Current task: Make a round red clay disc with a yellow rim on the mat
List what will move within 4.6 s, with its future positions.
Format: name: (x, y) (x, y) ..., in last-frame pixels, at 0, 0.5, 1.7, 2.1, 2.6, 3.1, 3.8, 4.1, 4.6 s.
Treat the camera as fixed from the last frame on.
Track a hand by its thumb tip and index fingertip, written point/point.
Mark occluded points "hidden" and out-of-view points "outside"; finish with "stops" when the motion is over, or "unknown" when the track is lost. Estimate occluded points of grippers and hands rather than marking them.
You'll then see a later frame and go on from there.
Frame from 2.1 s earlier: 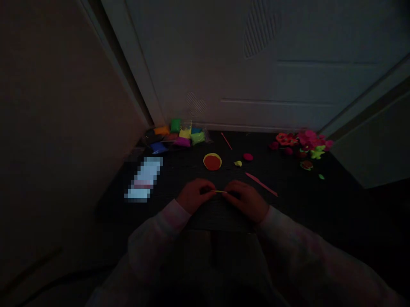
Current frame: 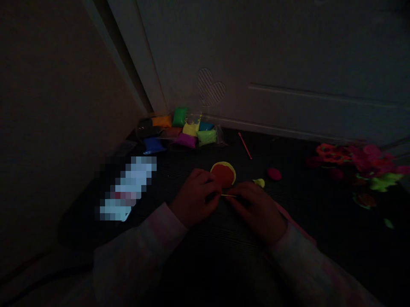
thin yellow clay strip: (227, 195) (229, 197) (224, 202) (225, 202) (226, 202) (226, 203) (226, 207) stops
left hand: (219, 195)/(222, 194) (221, 197)/(223, 196) (220, 201)/(223, 200) (220, 202)/(222, 201) (219, 203)/(222, 201) (218, 200)/(220, 201) (221, 205)/(222, 205) stops
right hand: (229, 199)/(226, 195) (229, 201)/(227, 200) (229, 205)/(225, 202) (233, 204)/(228, 203) (237, 202)/(232, 203) (231, 208)/(227, 202) (229, 208)/(225, 207) (228, 209)/(225, 205) (226, 211)/(224, 205)

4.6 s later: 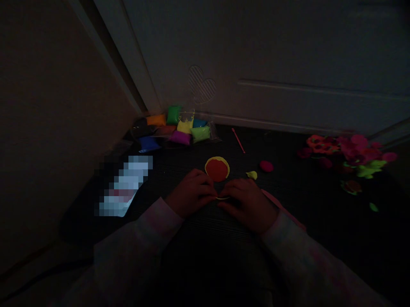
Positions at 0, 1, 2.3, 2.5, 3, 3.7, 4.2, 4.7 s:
thin yellow clay strip: (222, 199) (220, 199) (222, 199) (226, 200) (213, 188) stops
left hand: (215, 198)/(216, 197) (213, 199)/(215, 200) (220, 188)/(222, 173) (218, 186)/(223, 175) (201, 179)/(204, 179) (205, 182)/(210, 180) (207, 183)/(210, 183) (204, 181)/(205, 180)
right hand: (220, 203)/(219, 197) (226, 201)/(222, 198) (233, 199)/(230, 198) (237, 199)/(233, 199) (223, 192)/(220, 191) stops

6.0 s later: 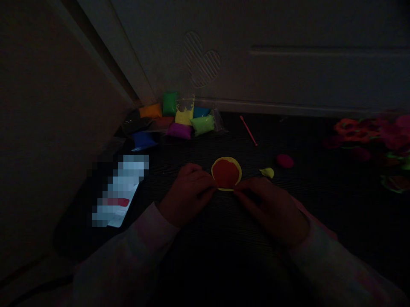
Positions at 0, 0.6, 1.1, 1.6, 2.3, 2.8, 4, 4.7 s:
left hand: (215, 188)/(218, 189) (214, 185)/(217, 185) (213, 186)/(217, 181) (214, 184)/(217, 182) (219, 189)/(223, 185) (221, 190)/(224, 181) (224, 188)/(225, 185) (223, 190)/(226, 185)
right hand: (238, 193)/(234, 193) (237, 192)/(231, 192) (237, 191)/(231, 190) (239, 190)/(233, 190) (239, 191)/(233, 190) (253, 187)/(242, 181) (235, 193)/(232, 187) (236, 189)/(230, 186)

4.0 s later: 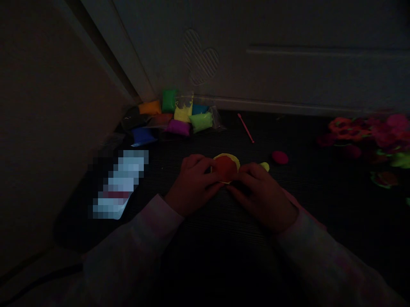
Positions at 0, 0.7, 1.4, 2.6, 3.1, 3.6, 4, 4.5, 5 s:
left hand: (221, 183)/(222, 181) (220, 185)/(223, 180) (216, 181)/(218, 179) (217, 180)/(219, 180) (217, 179)/(219, 177) (221, 183)/(223, 179) (222, 182)/(223, 181) (218, 177)/(218, 153) (232, 187)/(224, 139)
right hand: (231, 188)/(229, 182) (232, 184)/(226, 181) (230, 184)/(226, 181) (232, 186)/(225, 181) (231, 185)/(225, 179) (231, 185)/(226, 181) (230, 185)/(226, 182) (238, 183)/(232, 171) (259, 170)/(250, 161)

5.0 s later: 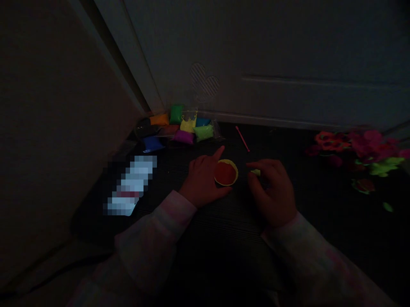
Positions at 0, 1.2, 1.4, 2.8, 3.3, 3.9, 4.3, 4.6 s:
left hand: (230, 190)/(223, 148) (220, 165)/(220, 166) (219, 166)/(219, 167) (221, 191)/(221, 188) (222, 190)/(221, 189) (219, 190)/(221, 187) stops
right hand: (252, 174)/(245, 166) (249, 175)/(244, 167) (250, 175)/(243, 168) (227, 192)/(224, 189) stops

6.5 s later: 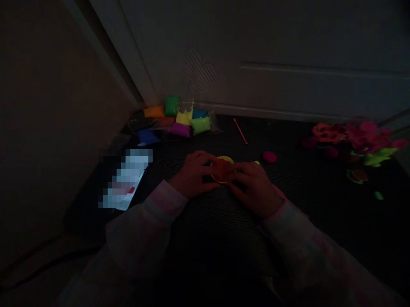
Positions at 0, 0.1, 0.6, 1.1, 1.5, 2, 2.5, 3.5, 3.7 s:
right hand: (229, 183)/(225, 182) (228, 183)/(225, 182) (227, 184)/(224, 182) (227, 186)/(223, 182) (227, 184)/(224, 182) (229, 183)/(226, 182) (233, 183)/(229, 180) (260, 164)/(255, 159) (280, 155)/(277, 150)

